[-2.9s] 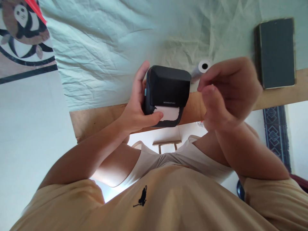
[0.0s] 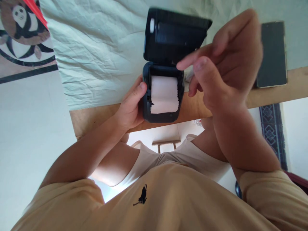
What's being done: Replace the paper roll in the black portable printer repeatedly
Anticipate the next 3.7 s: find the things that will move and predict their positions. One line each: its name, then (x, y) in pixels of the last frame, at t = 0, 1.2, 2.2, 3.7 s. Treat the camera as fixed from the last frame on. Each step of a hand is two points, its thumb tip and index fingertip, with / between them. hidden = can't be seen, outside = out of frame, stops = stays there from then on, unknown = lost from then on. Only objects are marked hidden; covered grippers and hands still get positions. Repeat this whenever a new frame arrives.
thin paper roll with wide black core: (164, 90) (257, 38) (229, 47) hidden
thicker white paper roll with small core: (191, 76) (191, 76) (191, 76) (214, 62)
left hand: (145, 76)/(158, 79) (147, 77)/(160, 77) (145, 80)/(161, 72) (151, 83)/(159, 76)
right hand: (192, 56)/(212, 60) (250, 37)/(233, 31) (214, 62)/(229, 31) (208, 82)/(217, 41)

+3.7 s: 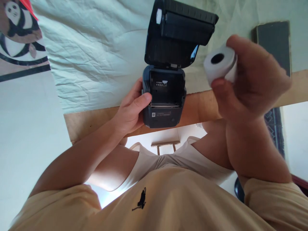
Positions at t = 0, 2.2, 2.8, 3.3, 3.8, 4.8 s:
black portable printer: (166, 83) (164, 96) (164, 95) (164, 94) (164, 94) (166, 88)
thicker white paper roll with small core: (220, 66) hidden hidden hidden hidden (166, 96)
left hand: (150, 86)/(158, 79) (157, 106)/(148, 67) (147, 84)/(155, 80) (137, 77)/(157, 82) (134, 78)/(154, 83) (146, 80)/(158, 84)
right hand: (212, 87)/(225, 42) (176, 99)/(173, 69) (170, 106)/(170, 66) (175, 105)/(168, 62) (169, 119)/(169, 61) (201, 55)/(210, 51)

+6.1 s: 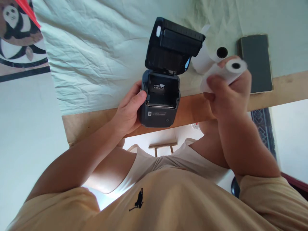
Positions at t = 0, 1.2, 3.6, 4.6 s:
thin paper roll with wide black core: (212, 58) (212, 58) (212, 69) (174, 101)
thicker white paper roll with small core: (224, 74) (192, 78) stops
left hand: (143, 86)/(153, 85) (144, 86)/(156, 84) (144, 86)/(158, 82) (151, 91)/(153, 88)
right hand: (206, 76)/(216, 75) (213, 77)/(214, 62) (208, 82)/(207, 56) (170, 104)/(168, 89)

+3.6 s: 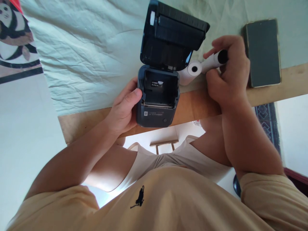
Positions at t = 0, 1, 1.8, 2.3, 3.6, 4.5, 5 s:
black portable printer: (161, 82) (158, 79) (158, 79) (159, 89) (155, 98) stops
thin paper roll with wide black core: (213, 62) (170, 98) (156, 100) (158, 98) hidden hidden hidden
left hand: (138, 82)/(154, 78) (146, 88)/(148, 84) (149, 99)/(151, 85) (155, 112)/(151, 83) (146, 103)/(146, 86) (133, 87)/(144, 87) (131, 83)/(146, 87)
right hand: (209, 76)/(208, 47) (166, 101)/(164, 85) (152, 113)/(159, 111) (200, 84)/(208, 39) (158, 107)/(164, 94) (161, 101)/(162, 88) (162, 102)/(163, 89)

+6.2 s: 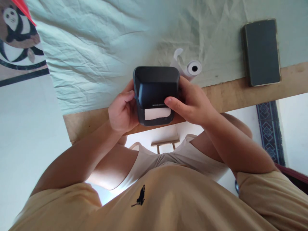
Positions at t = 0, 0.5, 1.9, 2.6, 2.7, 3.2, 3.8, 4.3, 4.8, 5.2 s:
black portable printer: (156, 95) (157, 94) (160, 88) (158, 81) (158, 81) (157, 74) (159, 84) (159, 84) stops
thin paper roll with wide black core: hidden hidden (157, 103) (157, 97) (157, 97) (166, 98) (241, 44) (233, 54) (226, 56) (214, 55)
left hand: (137, 89)/(144, 82) (136, 85)/(142, 86) (131, 84)/(149, 78) (133, 85)/(152, 83) (133, 85)/(151, 83) (135, 82)/(151, 84) (133, 78)/(149, 74) (134, 79)/(150, 75) (140, 82)/(153, 76) (140, 83)/(153, 76)
right hand: (161, 100)/(164, 88) (164, 98)/(162, 85) (168, 94)/(185, 46) (160, 92)/(163, 94) (161, 96)/(160, 93) (177, 98)/(163, 85) (243, 50)/(228, 41) (209, 57)/(224, 62) (201, 56)/(217, 56) (202, 66)/(206, 47)

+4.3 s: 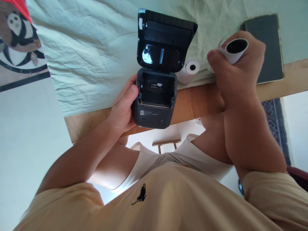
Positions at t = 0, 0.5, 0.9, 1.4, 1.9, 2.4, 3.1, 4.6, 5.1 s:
thin paper roll with wide black core: (232, 51) (225, 53) (213, 54) (215, 54) (214, 52) (215, 49) stops
thicker white paper roll with small core: (189, 71) (189, 71) (189, 71) (189, 71) (189, 71) (189, 70) (190, 74) (189, 87) (163, 81)
left hand: (132, 81)/(148, 76) (137, 84)/(150, 76) (137, 84)/(150, 77) (137, 84)/(150, 77) (139, 84)/(151, 76) (137, 84)/(149, 75) (137, 84)/(150, 75) (142, 89)/(147, 75) (139, 89)/(144, 76)
right hand: (207, 56)/(223, 61) (199, 54)/(215, 54) (201, 65)/(204, 45) (208, 69)/(207, 37) (215, 67)/(211, 43) (183, 80)/(181, 62) (187, 84)/(181, 66) (179, 95)/(180, 78) (165, 87)/(158, 83)

